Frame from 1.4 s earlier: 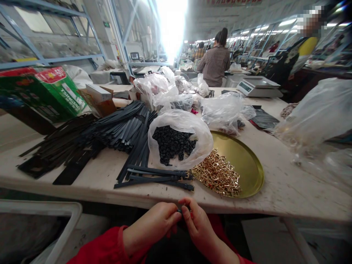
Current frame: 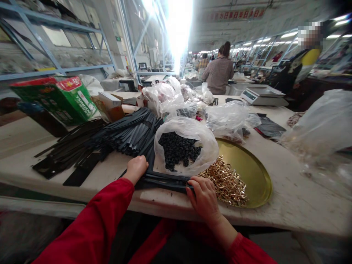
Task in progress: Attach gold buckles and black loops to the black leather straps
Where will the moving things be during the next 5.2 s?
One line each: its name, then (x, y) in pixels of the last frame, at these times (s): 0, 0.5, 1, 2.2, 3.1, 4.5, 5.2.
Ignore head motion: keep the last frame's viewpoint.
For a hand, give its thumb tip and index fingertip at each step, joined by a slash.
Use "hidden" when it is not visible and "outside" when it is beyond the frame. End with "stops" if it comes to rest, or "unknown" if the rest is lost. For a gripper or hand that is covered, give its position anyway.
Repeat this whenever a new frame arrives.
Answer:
black leather strap: (145, 148) (139, 129) (170, 195) (159, 206) (169, 188) (179, 193) (180, 190)
small black loop: hidden hidden hidden hidden (183, 174) (188, 189) hidden
left hand: (147, 162)/(144, 163) (133, 142)/(132, 141) (169, 202)/(174, 199) (172, 188)/(175, 188) (173, 183)/(177, 188) (182, 196)/(184, 191) (189, 187)/(190, 194)
right hand: (189, 187)/(188, 183) (184, 191)/(181, 188) (190, 174)/(190, 183) (186, 161)/(186, 162) (184, 173)/(186, 176) (194, 188)/(194, 185) (197, 184)/(198, 188)

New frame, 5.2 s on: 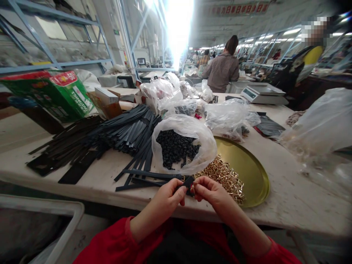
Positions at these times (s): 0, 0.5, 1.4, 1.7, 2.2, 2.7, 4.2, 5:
black leather strap: (176, 190) (173, 191) (177, 197) (173, 201) (177, 200) (177, 197) (167, 174) (171, 175)
gold buckle: (193, 188) (182, 193) (184, 192) (181, 197) (181, 200) (180, 198) hidden hidden
small black loop: hidden hidden hidden hidden hidden hidden (184, 151) (182, 171)
left hand: (185, 187)/(187, 193) (180, 192)/(180, 196) (178, 197)/(178, 209) (180, 202)/(182, 209) (180, 201)/(178, 207) (180, 197)/(178, 204) (170, 173)/(169, 177) (176, 176)/(175, 182)
right hand: (194, 184)/(195, 188) (182, 195)/(182, 193) (187, 192)/(188, 191) (184, 195)/(185, 194) (184, 194)/(182, 202) (182, 196)/(183, 201) (181, 156)/(181, 155) (182, 169)/(183, 172)

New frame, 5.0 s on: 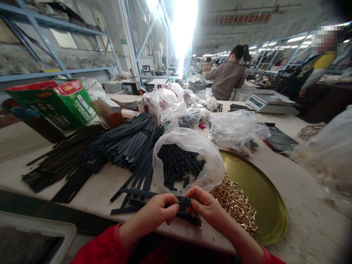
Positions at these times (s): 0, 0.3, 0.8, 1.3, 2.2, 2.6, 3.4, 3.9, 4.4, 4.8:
black leather strap: (173, 205) (169, 213) (172, 222) (171, 217) (176, 239) (178, 237) (180, 263) outside (176, 261) (179, 258)
small black loop: (187, 202) (180, 211) (182, 214) (177, 215) (180, 244) (181, 239) outside outside outside (182, 259)
left hand: (179, 208)/(178, 215) (173, 213)/(171, 222) (181, 219)/(183, 231) (175, 221)/(179, 211) (184, 242)/(178, 240) (181, 242)/(179, 241) outside/(187, 263) outside outside outside
right hand: (187, 200)/(187, 201) (180, 208)/(177, 210) (186, 213)/(176, 211) (181, 217)/(178, 215) (183, 240)/(191, 241) (181, 232)/(184, 234) outside outside/(188, 263) (187, 258)/(188, 263) outside

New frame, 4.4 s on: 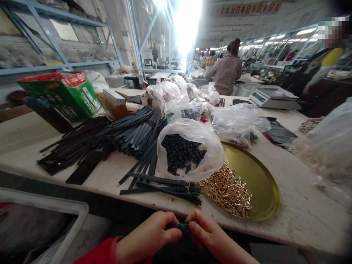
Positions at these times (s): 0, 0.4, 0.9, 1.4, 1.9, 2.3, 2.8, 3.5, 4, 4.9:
black leather strap: (179, 227) (181, 225) (181, 197) (167, 178) (163, 181) stops
black leather strap: hidden hidden hidden hidden hidden (149, 138) (155, 151) (176, 179) (184, 190) (187, 196)
small black loop: hidden hidden hidden hidden hidden hidden hidden (185, 175) (186, 191) (192, 196)
left hand: (178, 235)/(181, 238) (180, 230)/(179, 242) (180, 202)/(177, 206) (158, 159)/(156, 162) (148, 151)/(145, 150) (153, 146)/(150, 143) (158, 150)/(157, 154) (179, 180)/(177, 190) (184, 193)/(182, 204) (188, 199)/(190, 193)
right hand: (188, 224)/(189, 230) (189, 230)/(187, 231) (187, 202)/(183, 197) (190, 182)/(189, 178) (189, 183)/(186, 179) (194, 166)/(192, 165) (186, 160)/(185, 161) (189, 174)/(189, 174) (187, 192)/(186, 188) (197, 200)/(195, 197)

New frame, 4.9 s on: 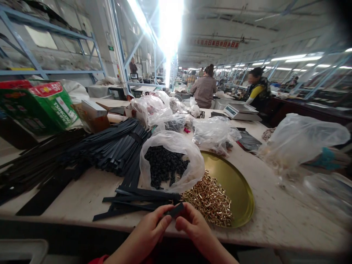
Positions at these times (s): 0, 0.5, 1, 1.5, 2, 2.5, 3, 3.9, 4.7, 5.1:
black leather strap: (170, 213) (172, 212) (166, 210) (163, 211) (167, 214) (166, 217) (168, 216) (168, 220) (162, 190) (162, 192)
gold buckle: hidden (200, 194) (175, 212) (172, 210) (170, 212) (170, 215) (170, 213) (169, 219) hidden hidden
left hand: (170, 216)/(174, 209) (168, 216)/(170, 222) (172, 211)/(172, 216) (169, 213)/(170, 217) (169, 218)/(170, 229) (171, 219)/(166, 223) (172, 217)/(169, 222) (171, 223)/(166, 227) (164, 192)/(165, 193) (164, 191)/(163, 194)
right hand: (179, 215)/(178, 212) (198, 193)/(199, 198) (172, 211)/(171, 212) (171, 214)/(172, 211) (172, 212)/(174, 213) (173, 213)/(171, 223) (175, 209)/(174, 217) (168, 218)/(173, 224) (176, 170)/(175, 175) (177, 170)/(173, 168)

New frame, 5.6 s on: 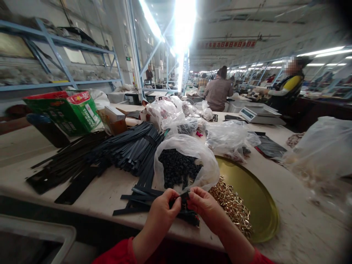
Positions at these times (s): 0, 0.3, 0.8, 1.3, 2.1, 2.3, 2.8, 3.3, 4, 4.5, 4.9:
black leather strap: (177, 199) (178, 204) (177, 207) (178, 215) (182, 225) (183, 227) (183, 228) (184, 231) (186, 251) (184, 244) (182, 241)
small black loop: (188, 195) (187, 201) (182, 206) (185, 216) (186, 225) (187, 228) (187, 229) (187, 233) (187, 240) (187, 244) (185, 241)
left hand: (180, 199)/(180, 204) (182, 206)/(181, 211) (179, 211)/(183, 203) (181, 217)/(177, 216) (189, 229)/(186, 227) (191, 230)/(187, 228) (189, 235)/(189, 230) (189, 237)/(189, 234) (185, 255)/outside (184, 245)/(187, 263) (180, 245)/(178, 261)
right hand: (189, 194)/(191, 197) (190, 198)/(190, 197) (186, 206)/(188, 210) (187, 214)/(187, 221) (189, 217)/(191, 223) (188, 217)/(192, 225) (189, 219)/(191, 225) (189, 230)/(189, 233) (191, 253)/(180, 236) (191, 239)/(191, 244) (189, 239)/(187, 241)

